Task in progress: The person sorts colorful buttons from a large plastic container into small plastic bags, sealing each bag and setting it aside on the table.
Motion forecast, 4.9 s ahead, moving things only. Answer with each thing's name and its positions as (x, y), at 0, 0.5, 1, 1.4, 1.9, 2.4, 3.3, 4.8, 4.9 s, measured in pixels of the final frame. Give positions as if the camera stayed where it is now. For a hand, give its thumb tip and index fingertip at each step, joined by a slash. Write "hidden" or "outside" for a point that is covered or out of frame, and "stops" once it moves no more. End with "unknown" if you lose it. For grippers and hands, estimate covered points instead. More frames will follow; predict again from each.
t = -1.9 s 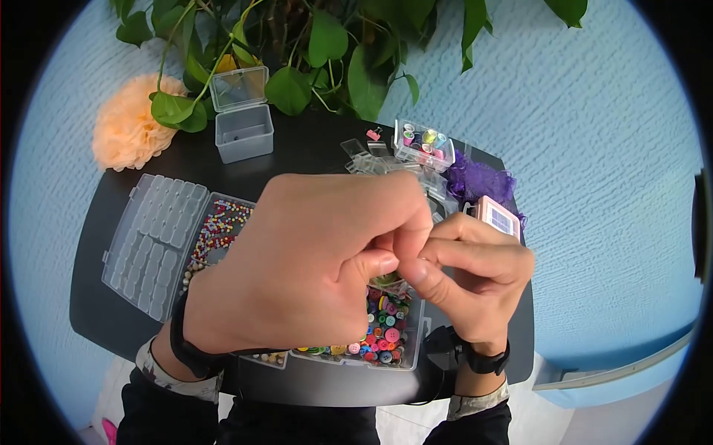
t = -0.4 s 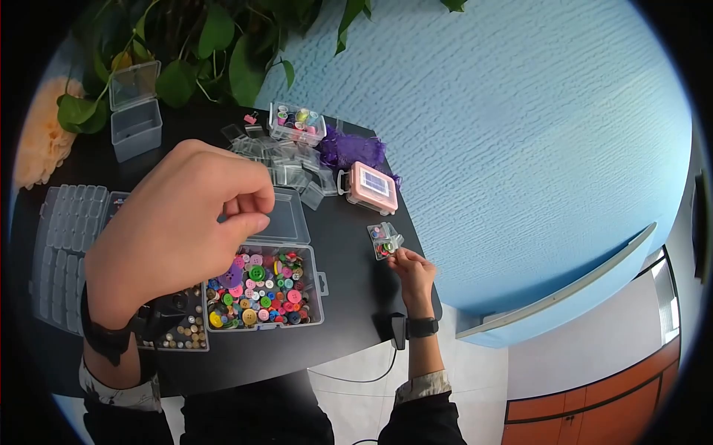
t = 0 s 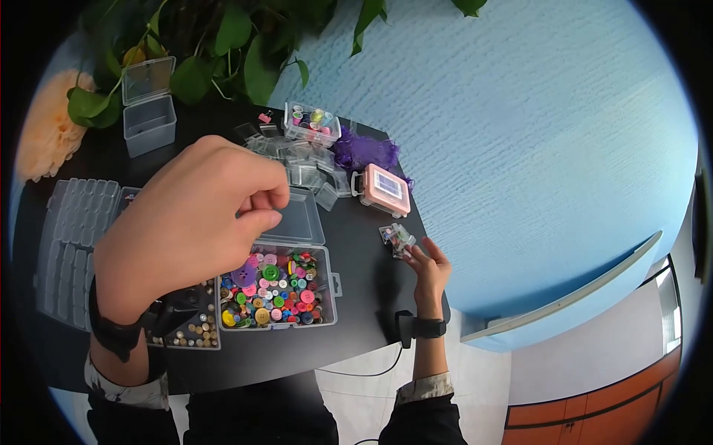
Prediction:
small clear zip bag: (340, 182) (340, 182) (339, 168) (345, 156) (366, 130) (327, 110) (298, 89) (235, 119) (234, 127)
left hand: (264, 219)/(264, 206) (259, 210)/(268, 189) (250, 196)/(256, 179) (262, 198)/(271, 179) (297, 176)/(312, 149) (296, 168)/(303, 154) (293, 170)/(299, 147) (290, 187)/(289, 178) (289, 188)/(286, 182)
right hand: (417, 245)/(422, 239) (344, 201)/(346, 201) (333, 184)/(347, 175) (349, 151)/(355, 147) (343, 156)/(327, 157) (347, 146)/(327, 137) (337, 166)/(328, 155) (299, 190)/(299, 177) (298, 192)/(298, 180)

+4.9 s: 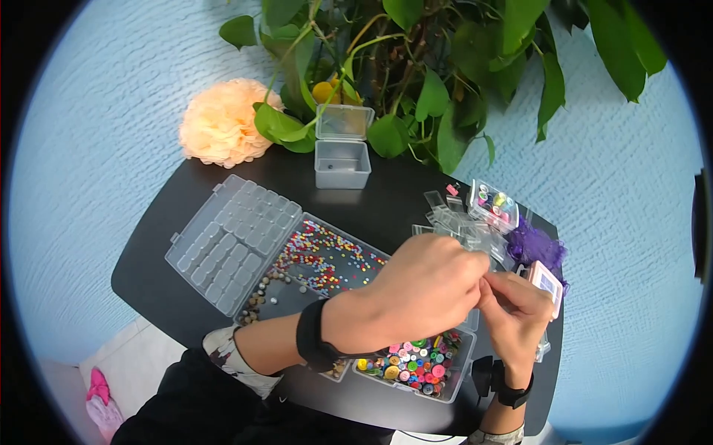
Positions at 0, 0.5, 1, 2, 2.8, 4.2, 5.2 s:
small clear zip bag: (486, 278) (486, 281) (504, 275) (484, 286) (477, 281) (474, 319) (466, 324)
left hand: (472, 282)/(471, 276) (472, 282)/(477, 270) (487, 284)/(488, 271) (474, 292)/(469, 279) (468, 289)/(467, 263) (390, 349)/(419, 340) (385, 363)/(398, 362)
right hand: (476, 285)/(480, 274) (487, 285)/(490, 281) (476, 298)/(509, 245) (457, 310)/(483, 263) (461, 309)/(483, 268) (458, 333)/(474, 304) (452, 338)/(469, 309)

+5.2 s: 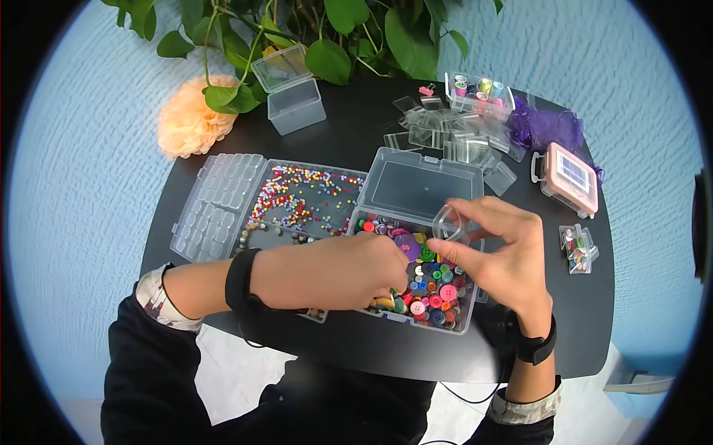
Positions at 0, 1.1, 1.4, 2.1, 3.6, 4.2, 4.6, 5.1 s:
small clear zip bag: (451, 224) (436, 238) (440, 230) (447, 224) (447, 240) (449, 239) (450, 240) (442, 231)
left hand: (371, 294)/(387, 290) (412, 224)/(431, 210) (374, 263)/(393, 254) (380, 284)/(387, 280) (434, 243)/(432, 214) (435, 242)/(427, 213) (442, 244)/(432, 216) (372, 271)/(388, 255)
right hand: (436, 246)/(450, 203) (420, 260)/(434, 221) (425, 252)/(443, 211) (433, 244)/(450, 207) (423, 258)/(434, 217) (423, 255)/(434, 220) (425, 255)/(434, 219) (426, 248)/(442, 211)

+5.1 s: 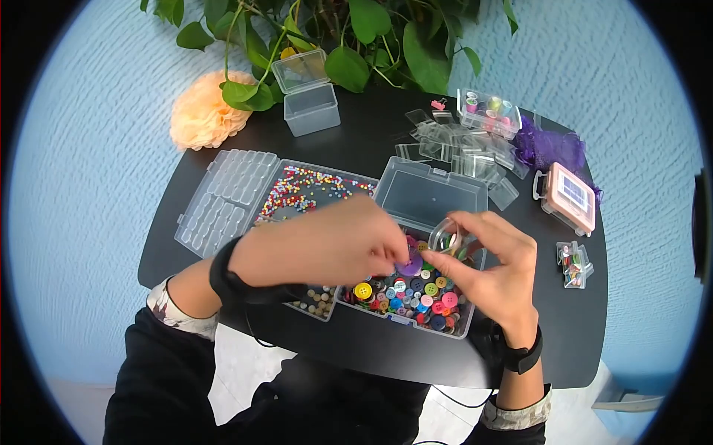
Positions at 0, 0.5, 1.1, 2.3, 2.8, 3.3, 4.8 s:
small clear zip bag: (449, 239) (449, 239) (451, 240) (461, 239) (482, 171) (444, 142) (424, 151)
left hand: (379, 274)/(395, 259) (376, 307)/(378, 299) (382, 311)/(388, 301) (458, 245)/(442, 223) (459, 174)/(459, 166) (415, 146)/(424, 143) (410, 152)/(395, 128)
right hand: (433, 254)/(450, 221) (435, 257)/(453, 220) (439, 255)/(456, 223) (438, 251)/(454, 217) (455, 186)/(478, 143) (423, 157)/(433, 104) (407, 173)/(409, 121)

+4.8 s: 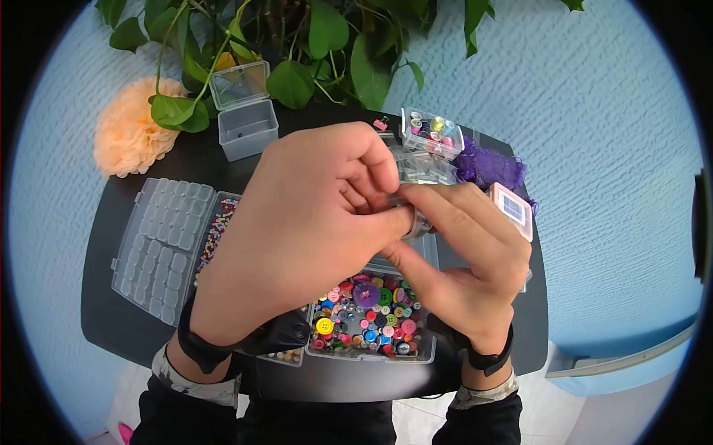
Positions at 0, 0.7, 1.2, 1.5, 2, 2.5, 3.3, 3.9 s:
small clear zip bag: (416, 220) (432, 213) (429, 216) (427, 219) (428, 218) (426, 220) (414, 215) (421, 209)
left hand: (398, 218)/(385, 192) (394, 223)/(407, 205) (400, 224)/(392, 220) (392, 228)/(391, 211) (399, 231)/(391, 220) (399, 241)/(389, 224) (387, 222)/(387, 209) (398, 218)/(393, 212)
right hand: (392, 237)/(407, 191) (408, 227)/(430, 182) (406, 224)/(424, 186) (402, 225)/(420, 186) (402, 226)/(421, 186) (398, 228)/(420, 190) (397, 232)/(409, 189) (398, 228)/(416, 178)

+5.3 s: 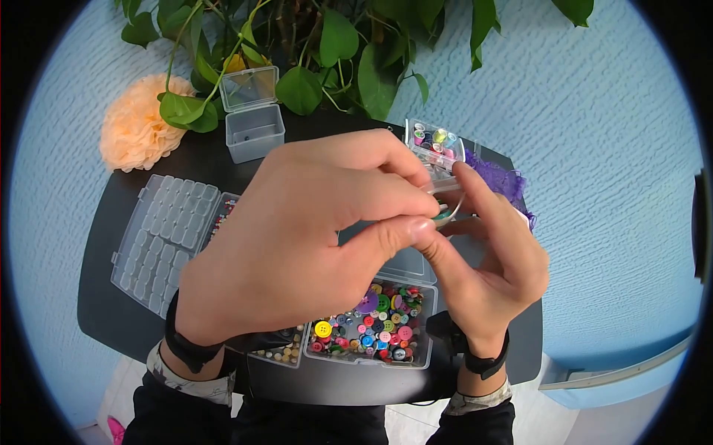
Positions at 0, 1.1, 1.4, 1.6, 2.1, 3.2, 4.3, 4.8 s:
small clear zip bag: (443, 205) (428, 200) (433, 203) (436, 207) (429, 224) (412, 236) (421, 248) (412, 249)
left hand: (410, 229)/(425, 210) (398, 210)/(408, 192) (407, 220)/(425, 200) (403, 228)/(421, 211) (405, 222)/(418, 214) (392, 230)/(393, 226) (398, 245)/(416, 220) (394, 229)/(408, 212)
right hand: (410, 228)/(460, 160) (425, 227)/(449, 161) (438, 224)/(448, 174) (438, 223)/(442, 180) (434, 225)/(434, 201) (420, 228)/(416, 208) (425, 244)/(431, 223) (417, 240)/(425, 213)

